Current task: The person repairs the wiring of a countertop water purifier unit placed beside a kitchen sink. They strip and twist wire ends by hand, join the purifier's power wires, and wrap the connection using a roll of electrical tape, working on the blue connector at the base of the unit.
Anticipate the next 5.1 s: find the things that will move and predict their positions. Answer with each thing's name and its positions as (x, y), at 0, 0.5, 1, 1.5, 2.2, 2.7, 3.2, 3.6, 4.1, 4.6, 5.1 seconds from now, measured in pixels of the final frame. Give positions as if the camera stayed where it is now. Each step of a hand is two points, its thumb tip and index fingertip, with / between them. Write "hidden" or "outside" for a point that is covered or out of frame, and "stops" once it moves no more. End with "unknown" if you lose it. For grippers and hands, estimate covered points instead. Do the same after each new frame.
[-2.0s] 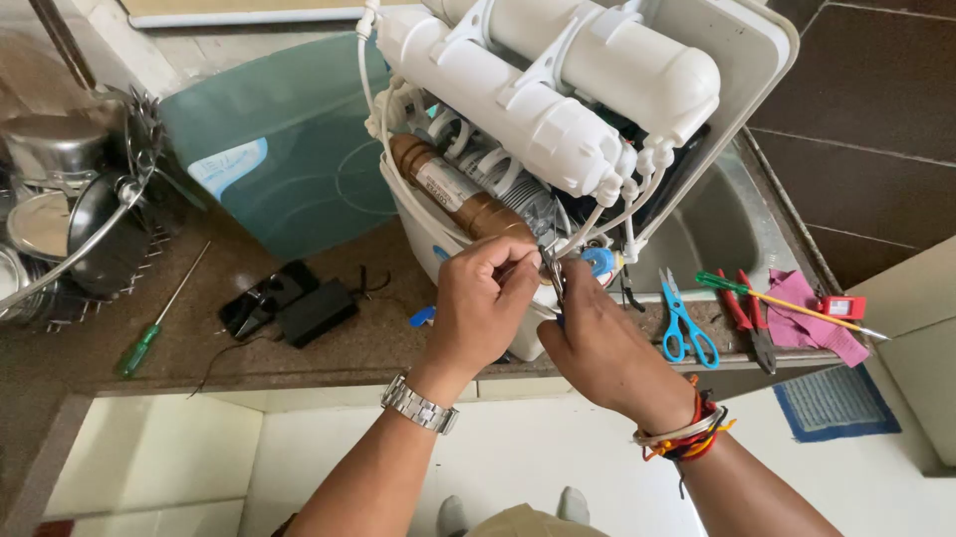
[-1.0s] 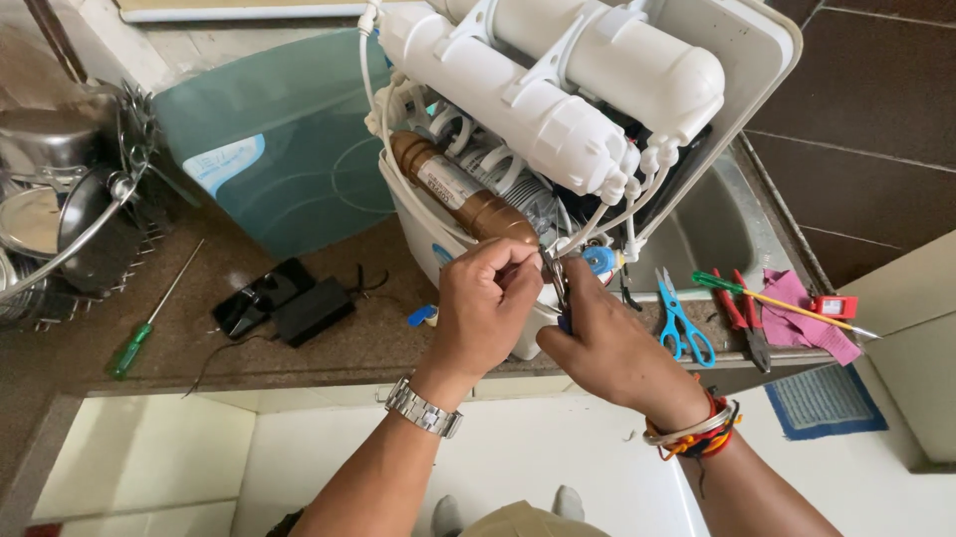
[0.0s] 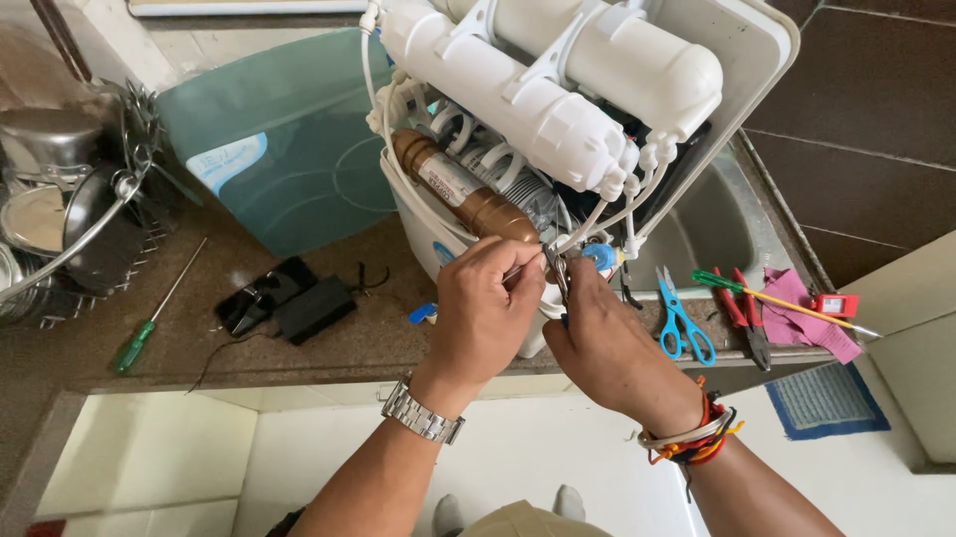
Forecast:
blue-handled wire stripper: (562, 279) (570, 282) (736, 311) (704, 307) (672, 301) (673, 309) stops
white wire with connector: (523, 267) (529, 267) (523, 317) (502, 303) (525, 218) (508, 215) (503, 217) (470, 225) (437, 231) (460, 259) (644, 346)
left hand: (541, 259)/(537, 262) (545, 263)/(543, 261) (521, 269)/(526, 274) (479, 263)/(493, 279) (512, 224)/(507, 214) (489, 220)/(495, 213) (485, 222)/(492, 212) (453, 235)/(461, 222) (419, 244)/(424, 232) (439, 265)/(454, 251) (631, 353)/(638, 334)
right hand: (558, 324)/(569, 279) (562, 328)/(579, 273) (712, 314)/(727, 285) (675, 306)/(737, 309) (665, 338)/(691, 314) (688, 347)/(696, 326) (666, 329)/(677, 294) (670, 313)/(674, 302) (500, 360)/(484, 335) (657, 268)/(658, 262) (632, 267)/(639, 257)

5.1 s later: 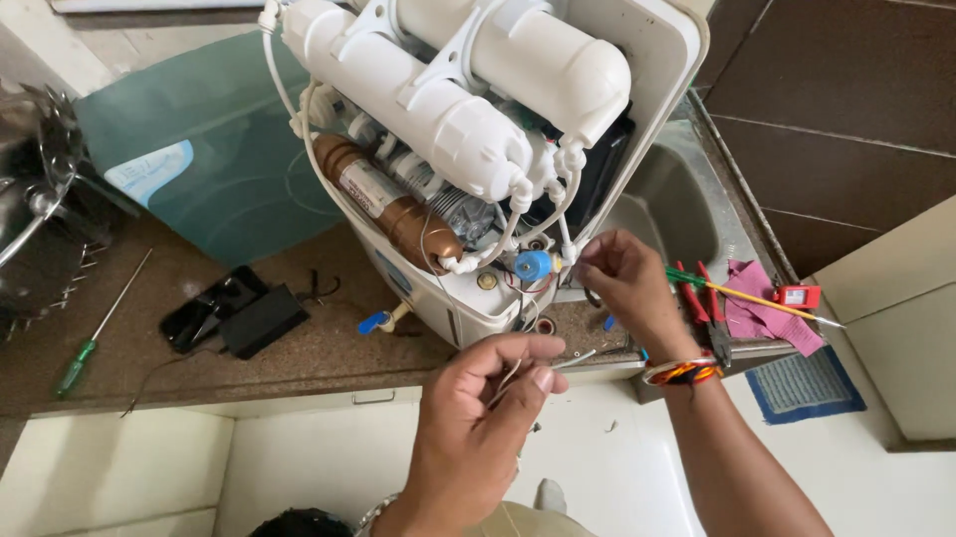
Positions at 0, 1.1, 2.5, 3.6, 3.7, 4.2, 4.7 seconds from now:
white wire with connector: (559, 365) (578, 281) (548, 302) (543, 316) (540, 322) (532, 332) (530, 335)
thin black power wire: (571, 274) (599, 249) (589, 271) (585, 265) (585, 265) (585, 265) (583, 286)
left hand: (544, 374)/(556, 351) (580, 285)/(581, 284) (557, 306)/(559, 311) (552, 325)/(554, 336) (544, 332)/(546, 343) (534, 346)/(534, 356) (528, 349)/(529, 359)
right hand: (580, 269)/(587, 258) (609, 245)/(600, 235) (606, 285)/(610, 268) (623, 260)/(622, 292) (622, 263)/(624, 295) (613, 282)/(610, 270) (604, 292)/(596, 280)

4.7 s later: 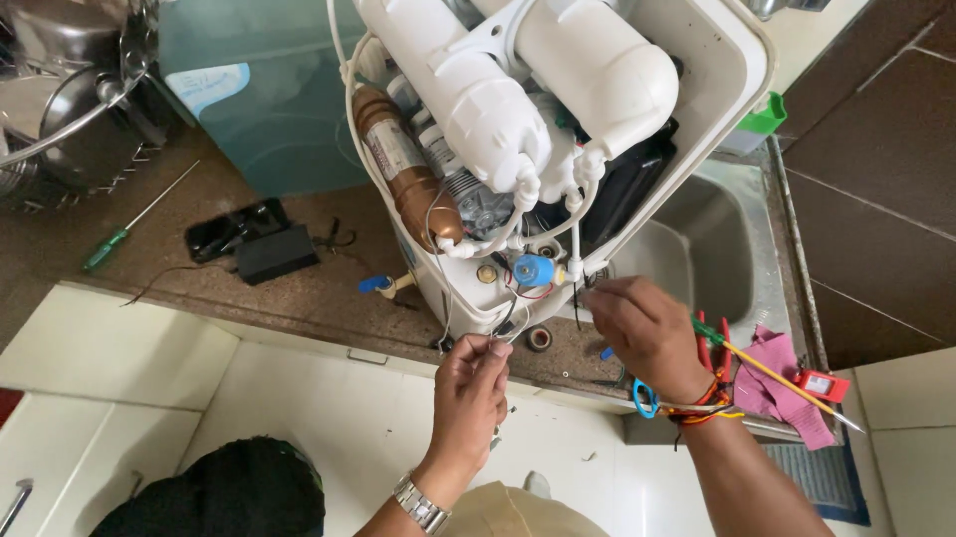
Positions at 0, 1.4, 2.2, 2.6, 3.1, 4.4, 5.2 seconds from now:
white wire with connector: (511, 334) (523, 354) (517, 332) (528, 333) (542, 340) (538, 338) (541, 348)
thin black power wire: (577, 298) (575, 303) (575, 294) (581, 276) (600, 256) (593, 265) (586, 279)
left hand: (504, 347)/(503, 358) (544, 351)/(522, 359) (530, 334)/(532, 338) (540, 336)/(537, 350) (553, 343)/(552, 347) (551, 343)/(551, 352) (547, 353)/(544, 352)
right hand: (597, 311)/(590, 295) (577, 328)/(571, 326) (585, 313)/(612, 310) (583, 284)/(589, 274) (616, 263)/(613, 256) (609, 282)/(607, 280) (596, 294)/(597, 284)

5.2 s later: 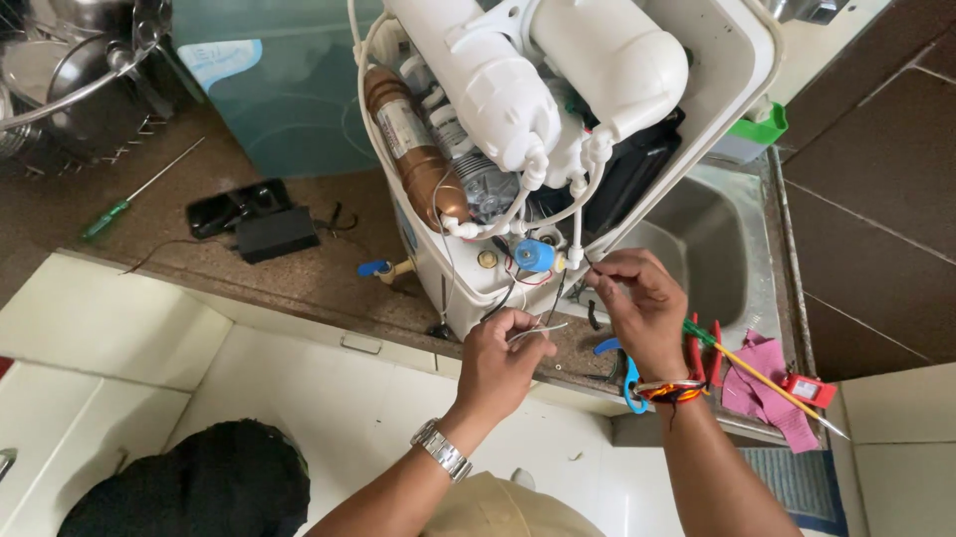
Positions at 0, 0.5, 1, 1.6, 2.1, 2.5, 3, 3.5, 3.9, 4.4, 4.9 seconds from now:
white wire with connector: (538, 330) (536, 328) (529, 367) (557, 304) (570, 272) (581, 264) (587, 273) (574, 284) (577, 282) (591, 274) (610, 273)
thin black power wire: (587, 264) (582, 274) (574, 274) (582, 266) (593, 258) (602, 250) (603, 256) (591, 268) (594, 264) (599, 264) (616, 263)
left hand: (544, 334)/(540, 333) (541, 330)/(540, 332) (536, 373)/(521, 365) (563, 303)/(563, 300) (587, 268)/(591, 264) (596, 266)/(600, 254) (593, 269)/(597, 262) (589, 276)/(583, 278) (591, 275)/(595, 291) (590, 269)/(587, 280) (606, 264)/(600, 270)
right hand: (596, 279)/(598, 269) (590, 284)/(595, 277) (587, 285)/(589, 275) (592, 272)/(596, 264) (604, 260)/(601, 250) (626, 261)/(621, 249) (615, 279)/(620, 268) (606, 285)/(608, 279) (604, 282)/(604, 261) (614, 272)/(612, 262) (638, 278)/(641, 257)

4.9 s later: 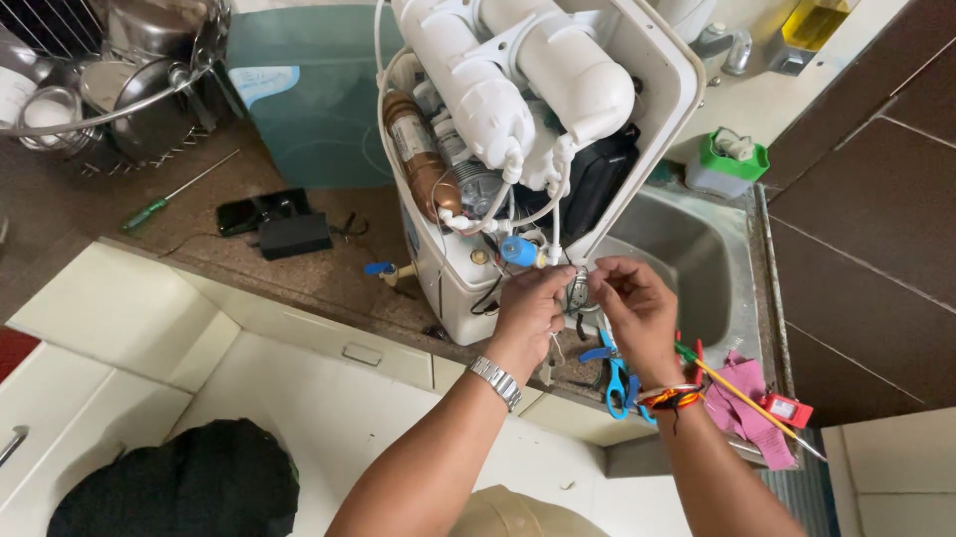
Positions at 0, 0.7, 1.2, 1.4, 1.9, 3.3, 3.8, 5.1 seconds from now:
right hand: (598, 283)/(602, 264) (586, 283)/(588, 277) (585, 282)/(584, 271) (584, 283)/(588, 277) (586, 281)/(591, 275) (583, 293)/(575, 280) (595, 289)/(583, 291) (581, 298)/(574, 283)

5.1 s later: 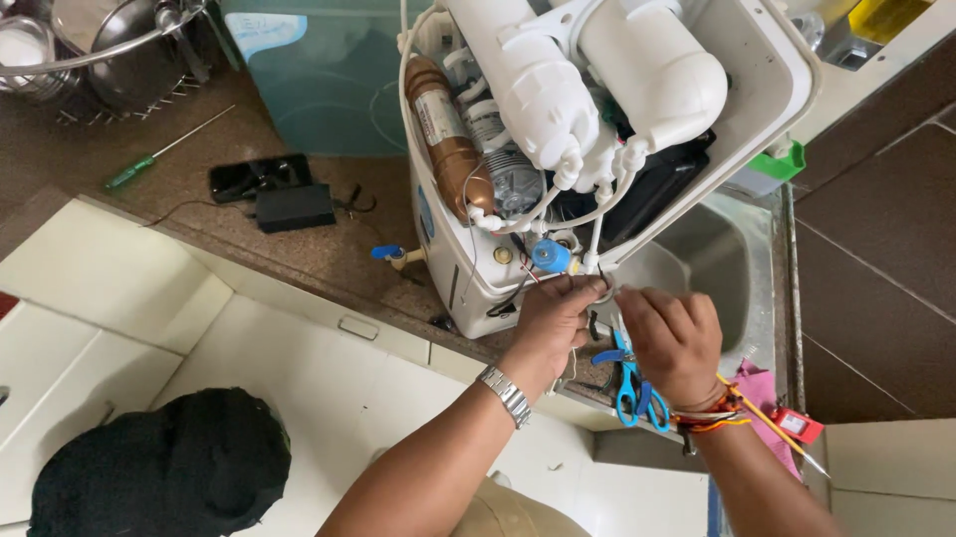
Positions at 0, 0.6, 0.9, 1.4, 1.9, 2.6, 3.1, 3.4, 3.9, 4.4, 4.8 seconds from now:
right hand: (627, 306)/(624, 291) (624, 312)/(619, 300) (633, 313)/(618, 289) (634, 291)/(642, 278) (618, 299)/(621, 289) (620, 308)/(612, 291) (623, 292)/(620, 290) (621, 302)/(628, 291) (614, 302)/(616, 297) (620, 305)/(613, 288) (623, 288)/(621, 305)

